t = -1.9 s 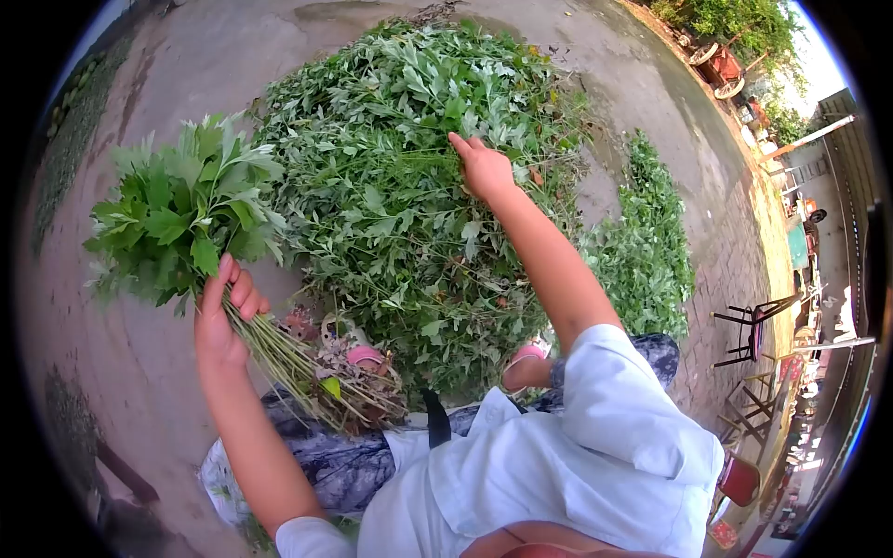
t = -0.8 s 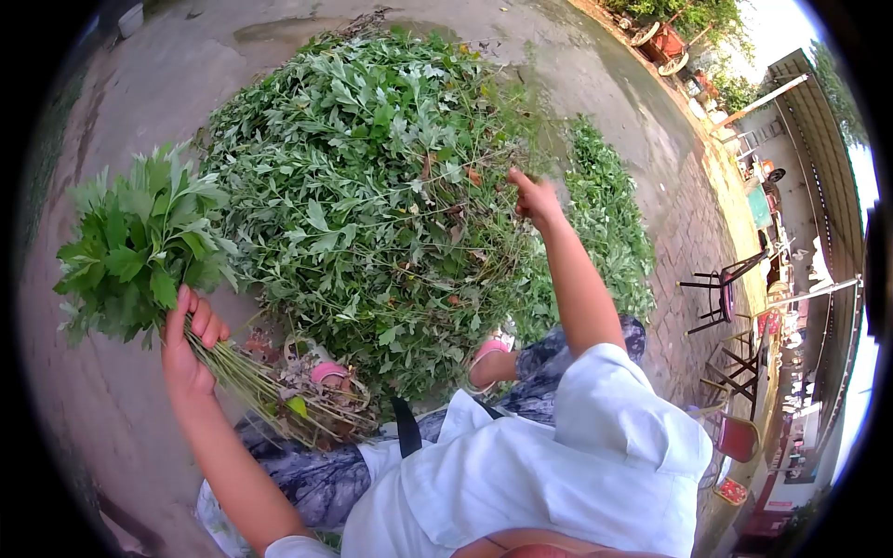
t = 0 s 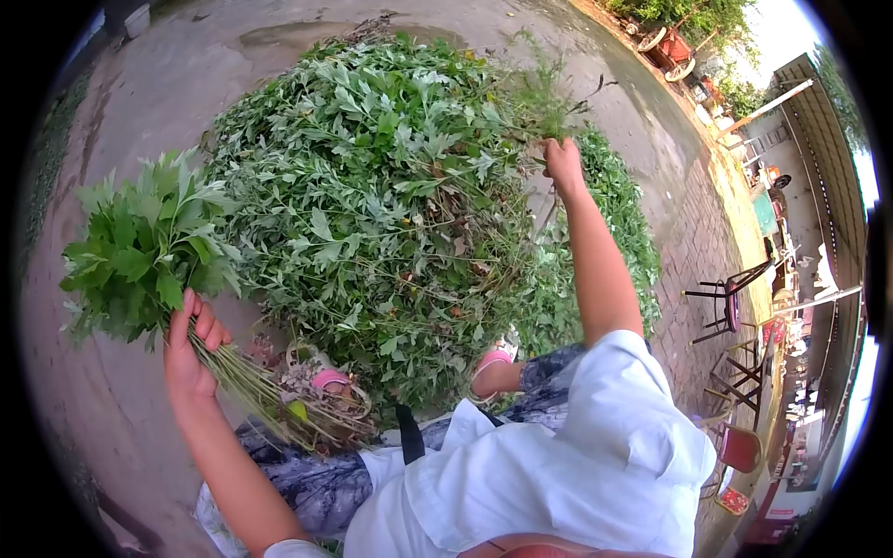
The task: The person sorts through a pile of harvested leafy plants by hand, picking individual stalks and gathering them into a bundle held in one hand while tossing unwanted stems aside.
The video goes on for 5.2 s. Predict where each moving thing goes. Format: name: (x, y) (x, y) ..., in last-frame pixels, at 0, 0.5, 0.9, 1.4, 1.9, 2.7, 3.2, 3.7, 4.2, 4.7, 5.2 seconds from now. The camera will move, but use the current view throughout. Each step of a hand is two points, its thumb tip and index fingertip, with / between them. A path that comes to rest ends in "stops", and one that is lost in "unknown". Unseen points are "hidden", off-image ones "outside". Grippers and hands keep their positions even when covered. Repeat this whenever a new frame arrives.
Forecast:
bundle of leafy stalks: (174, 286) (169, 298) (167, 300) (167, 301) (161, 303) (161, 313) (177, 319) (173, 316) (169, 312) (170, 311) (182, 289)
feathery green weed: (547, 109) (659, 120) (383, 243) (332, 270) (387, 155) (322, 261) hidden hidden hidden hidden hidden
long leafy stalk: hidden hidden hidden hidden hidden hidden hidden hidden (340, 286) (460, 159) (424, 189)
left hand: (183, 291)/(191, 313) (178, 299)/(185, 318) (180, 295)/(186, 316) (178, 298)/(187, 315) (175, 300)/(181, 317) (173, 308)/(181, 325) (185, 306)/(190, 323) unknown
right hand: (546, 138)/(547, 143) (641, 133)/(630, 127) (407, 273)/(409, 258) (356, 302)/(367, 289) (413, 203)/(401, 193) (345, 283)/(342, 284) (458, 112)/(483, 73) unknown

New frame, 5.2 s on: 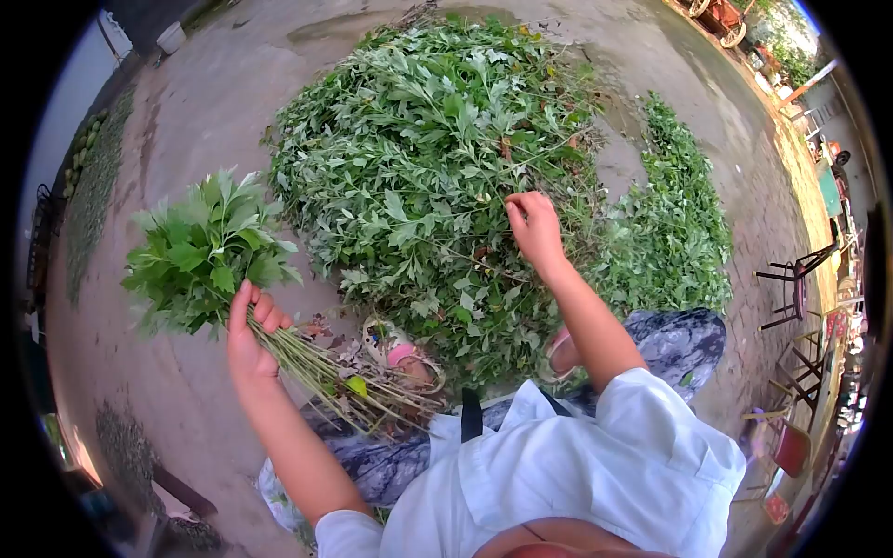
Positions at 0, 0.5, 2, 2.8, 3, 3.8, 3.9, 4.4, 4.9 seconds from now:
bundle of leafy stalks: (234, 283) (226, 283) (245, 292) (227, 302) (232, 296) (249, 285) (251, 284) (242, 291) (238, 301)
long leafy stalk: (488, 165) (415, 157) (324, 299) (454, 283) (460, 281) (393, 292) (389, 294) (379, 296) (413, 287)
leafy stalk with yellow leaf: hidden hidden hidden hidden hidden (506, 269) (506, 269) (494, 266) (565, 247)
left hand: (243, 283)/(250, 298) (238, 279)/(247, 285) (262, 293)/(274, 268) (235, 287)/(246, 319) (242, 282)/(253, 313) (254, 269)/(261, 296) (257, 269)/(264, 294) (247, 277)/(253, 304) (238, 291)/(244, 315)
right hand: (511, 207)/(512, 197) (445, 192)/(447, 184) (342, 306)/(345, 297) (543, 276)/(548, 271) (563, 272)/(570, 267) (664, 239)/(681, 226) (656, 237)/(671, 224) (522, 305)/(521, 296) (625, 249)/(627, 251)

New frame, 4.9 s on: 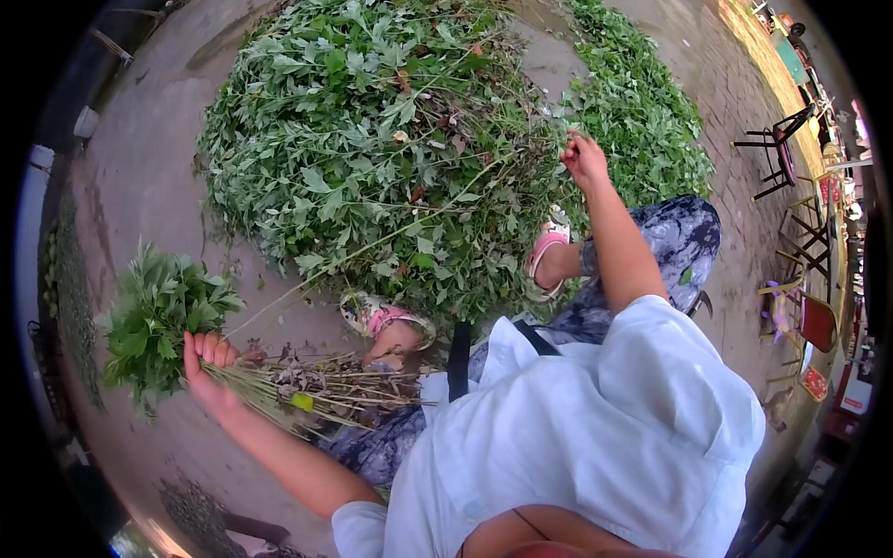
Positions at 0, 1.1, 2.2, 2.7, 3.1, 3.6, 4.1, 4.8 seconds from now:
bundle of leafy stalks: (187, 343) (191, 330) (195, 331) (202, 326) (214, 311) (206, 320) (212, 318) (220, 308)
leafy stalk with yellow leaf: (495, 162) (303, 231) hidden hidden hidden hidden (279, 298) (314, 284)
silvery leafy stalk: hidden hidden (340, 172) (297, 202) (228, 245) (245, 277) hidden hidden
left hand: (184, 334)/(196, 354) (196, 318)/(210, 330) (201, 318)/(213, 329) (210, 313)/(222, 323) (222, 303)/(235, 309) (216, 313)/(233, 318) (223, 312)/(236, 311) (229, 301)/(239, 300)
right hand: (573, 145)/(576, 146) (338, 228)/(331, 215) (377, 215)/(373, 174) (322, 226)/(325, 226) (260, 273)/(252, 268) (285, 292)/(287, 284) (323, 266)/(318, 262) (353, 308)/(296, 261)

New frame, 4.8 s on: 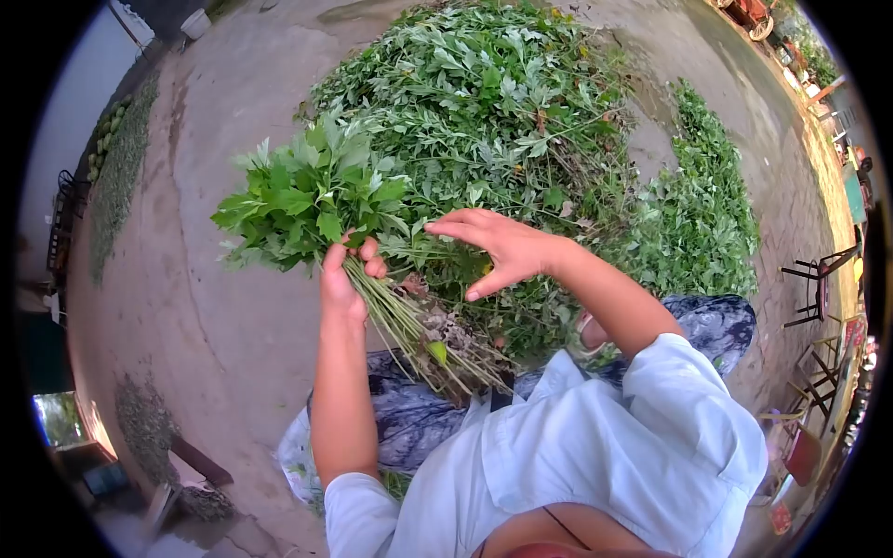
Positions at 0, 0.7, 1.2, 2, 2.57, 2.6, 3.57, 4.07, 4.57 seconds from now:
leafy stalk with yellow leaf: (440, 254) (445, 254) (456, 235) (435, 249) (447, 242) (448, 240) (457, 242) (463, 226) (448, 241)
handful of stripped leaves: hidden hidden hidden hidden (485, 237) (486, 236) (571, 178) (631, 174) hidden
left hand: (344, 234)/(354, 239) (341, 231)/(346, 243) (334, 233)/(341, 241) (326, 236)/(331, 247) (337, 234)/(339, 246) (339, 233)/(341, 245) (337, 230)/(344, 242) (338, 227)/(344, 236) (331, 229)/(331, 239)
right hand: (469, 288)/(436, 227) (462, 259)/(477, 249) (573, 177)/(568, 178) (466, 257)/(449, 232) (474, 242)/(481, 241) (476, 240)/(483, 239) (586, 154)/(572, 170) (624, 154)/(621, 174) (690, 178)/(700, 179)

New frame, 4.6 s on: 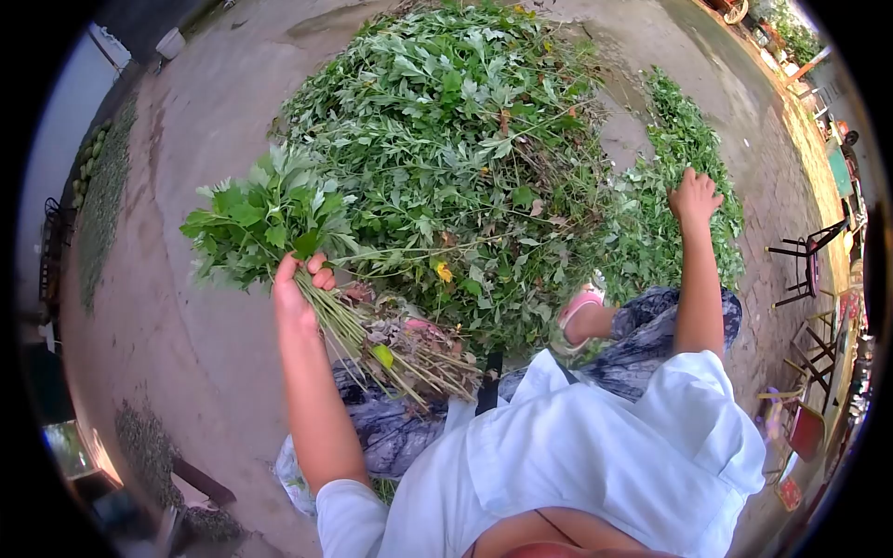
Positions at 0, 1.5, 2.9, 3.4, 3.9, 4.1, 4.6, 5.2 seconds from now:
leafy stalk with yellow leaf: (412, 252) (416, 259) (414, 255) (415, 246) (422, 255) (414, 255) (397, 278) (374, 277)
right hand: (662, 168)/(672, 167) (447, 217)/(452, 228) (535, 193)/(521, 199) (472, 264)/(473, 259) (462, 251)/(469, 256) (618, 176)/(609, 178) (386, 293)/(371, 254) (356, 290)/(353, 285)

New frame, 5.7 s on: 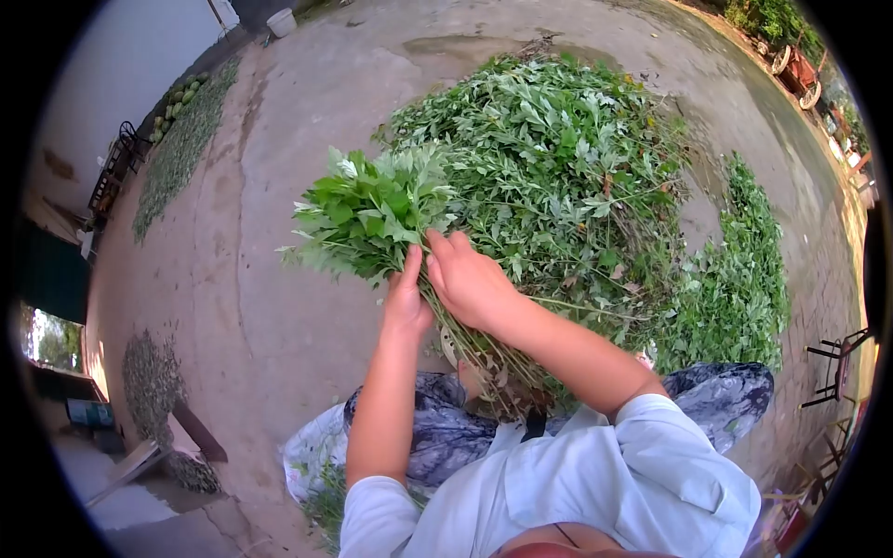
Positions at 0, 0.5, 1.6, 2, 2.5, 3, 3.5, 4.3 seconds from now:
bundle of leafy stalks: (399, 248) (377, 254) (371, 251) (367, 249) (369, 256) (373, 266) (342, 274) (324, 283)
slender leafy stalk: hidden hidden (535, 206) (502, 190) (491, 246) (468, 268) (459, 270) (477, 270)
left hand: (411, 243)/(426, 242) (388, 245)/(398, 266) (382, 247)/(392, 250) (383, 244)/(390, 247) (377, 250)/(391, 253) (386, 265)/(402, 282) (340, 269)/(355, 289) (330, 273)/(340, 293)
right hand: (435, 263)/(441, 240) (481, 282)/(465, 291) (551, 214)/(549, 209) (524, 205)/(520, 193) (529, 251)/(514, 238) (531, 258)/(521, 224) (666, 208)/(672, 197) (558, 258)/(560, 252)

